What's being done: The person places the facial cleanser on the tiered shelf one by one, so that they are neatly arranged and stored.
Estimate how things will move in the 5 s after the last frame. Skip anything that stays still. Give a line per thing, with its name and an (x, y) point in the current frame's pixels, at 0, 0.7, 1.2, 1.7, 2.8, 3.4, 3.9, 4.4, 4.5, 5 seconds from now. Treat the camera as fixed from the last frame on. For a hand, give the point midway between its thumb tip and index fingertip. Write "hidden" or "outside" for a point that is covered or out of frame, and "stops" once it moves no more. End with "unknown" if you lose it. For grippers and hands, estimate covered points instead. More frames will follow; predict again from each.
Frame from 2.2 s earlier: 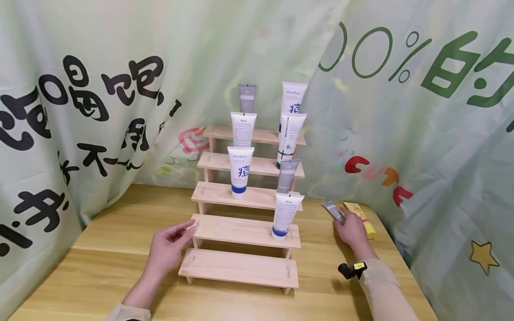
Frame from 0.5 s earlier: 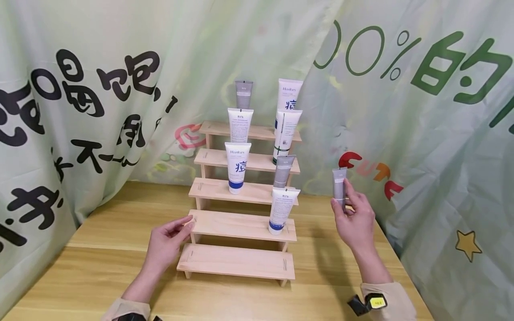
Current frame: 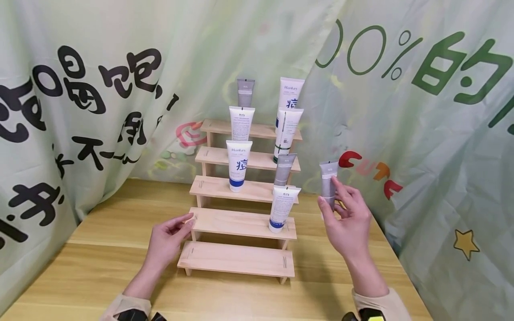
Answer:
small gray cleanser tube: (328, 185) (281, 185) (241, 189) (237, 193) (232, 200) stops
right hand: (331, 190) (283, 191) (243, 192) (237, 192) (234, 199) (236, 203) (251, 222) (303, 236) (314, 233) (347, 219)

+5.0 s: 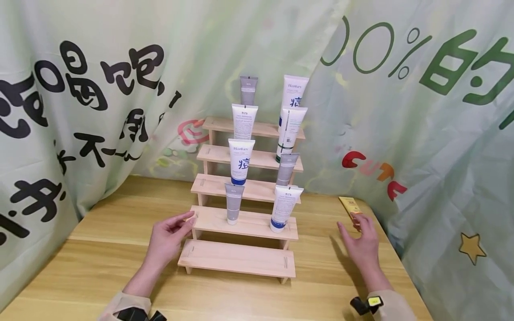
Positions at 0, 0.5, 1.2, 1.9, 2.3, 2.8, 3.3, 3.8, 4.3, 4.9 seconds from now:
yellow cleanser tube: (353, 210) (355, 211) (353, 209) (358, 205) (361, 203) (363, 204) (350, 206) (326, 218) (307, 231) (281, 242)
right hand: (350, 221) (361, 211) (359, 208) (365, 202) (367, 200) (368, 203) (355, 207) (328, 222) (309, 234) (284, 242)

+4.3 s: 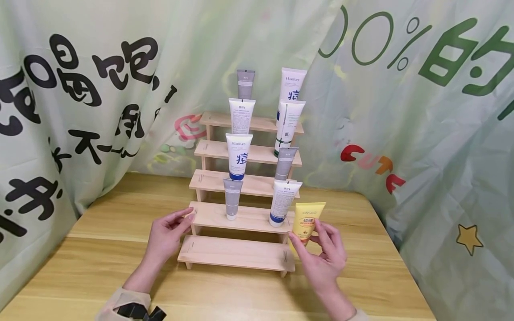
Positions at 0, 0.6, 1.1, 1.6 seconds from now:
yellow cleanser tube: (305, 226) (280, 238) (277, 240) (278, 243)
right hand: (308, 229) (283, 237) (280, 241) (285, 243)

